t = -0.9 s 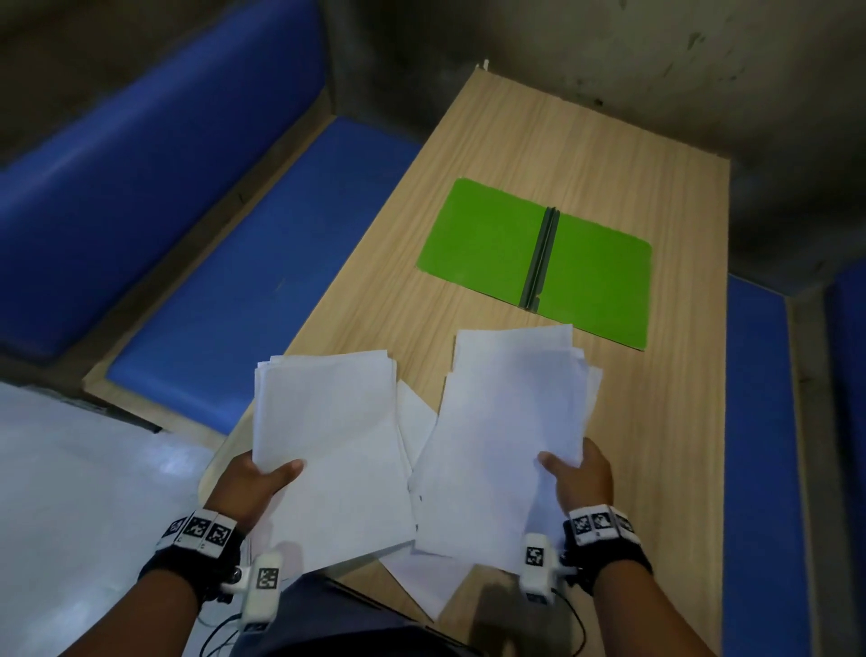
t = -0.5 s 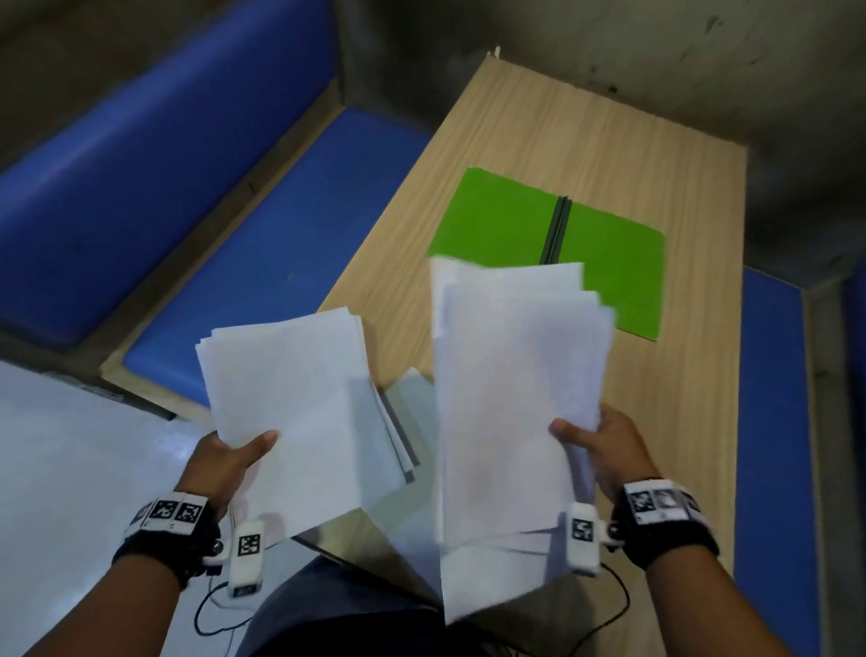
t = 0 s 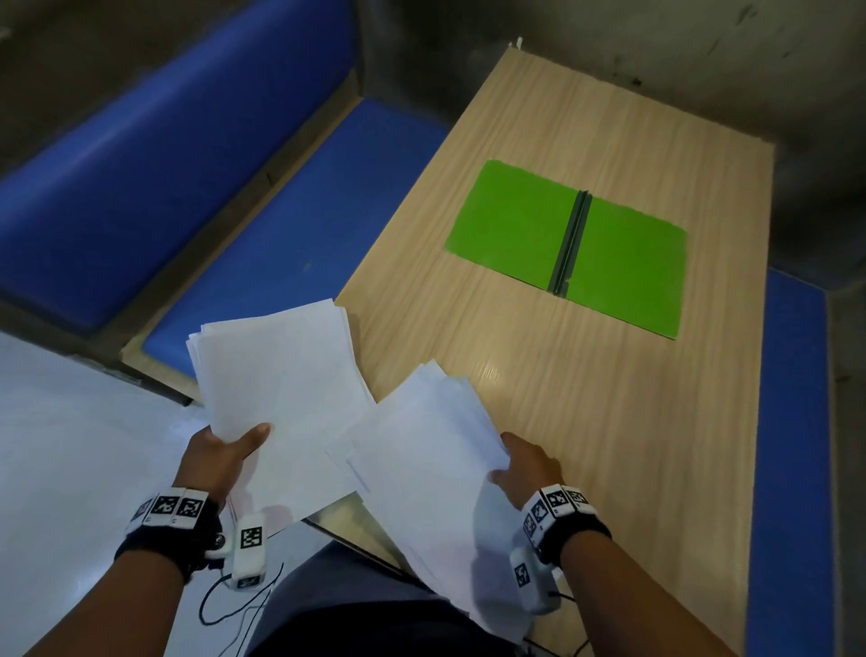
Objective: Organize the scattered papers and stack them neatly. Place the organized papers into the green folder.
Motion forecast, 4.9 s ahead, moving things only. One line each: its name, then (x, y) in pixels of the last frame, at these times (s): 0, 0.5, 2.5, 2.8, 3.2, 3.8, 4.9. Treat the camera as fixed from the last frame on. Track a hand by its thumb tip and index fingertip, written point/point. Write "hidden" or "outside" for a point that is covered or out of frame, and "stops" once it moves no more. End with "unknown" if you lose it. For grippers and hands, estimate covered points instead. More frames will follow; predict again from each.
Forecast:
stack of white papers: (436, 488) (537, 422) (616, 437) (617, 441) (612, 441) (594, 443) (615, 425)
stack of white papers: (281, 406) (335, 386) hidden hidden hidden hidden hidden
left hand: (270, 425)/(255, 425) (312, 400)/(304, 388) (582, 403)/(547, 356) (569, 369)/(561, 372) (554, 359)/(560, 357) (553, 442)/(536, 420) (548, 313)/(527, 281)
right hand: (492, 470)/(498, 444) (586, 432)/(591, 409) (664, 453)/(700, 440) (738, 434)/(713, 438) (727, 439)/(703, 438) (611, 461)/(630, 454) (663, 494)/(668, 478)

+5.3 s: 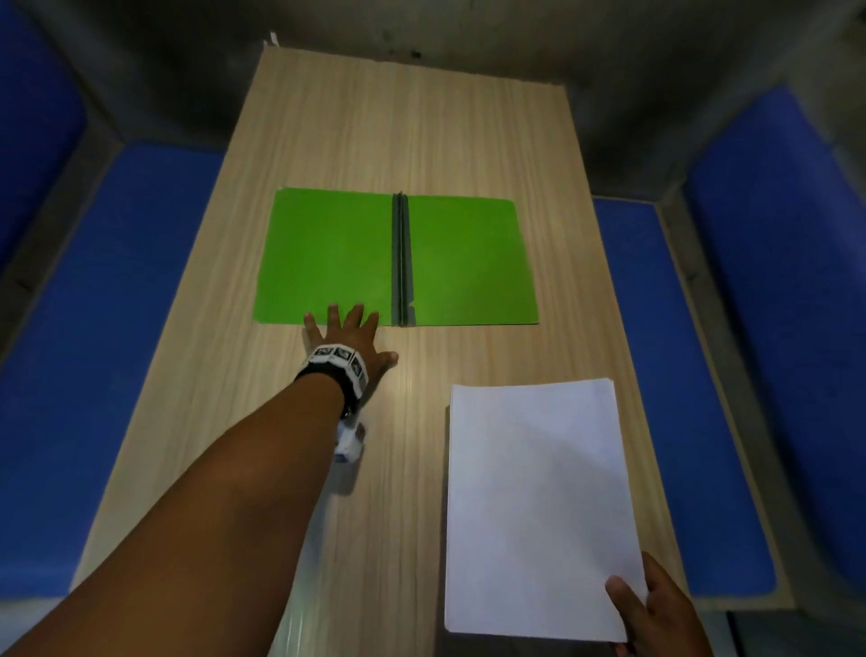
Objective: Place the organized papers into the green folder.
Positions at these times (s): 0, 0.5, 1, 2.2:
green folder: (399, 260) (392, 474) (379, 558) (493, 600)
stack of white papers: (540, 508) (505, 490) (473, 525) hidden
left hand: (397, 350)/(376, 309) outside/(350, 580) (247, 617)/(186, 583) outside/(415, 635)
right hand: (606, 573)/(606, 547) (571, 556)/(569, 527) (540, 590)/(550, 563) (612, 588)/(607, 553)

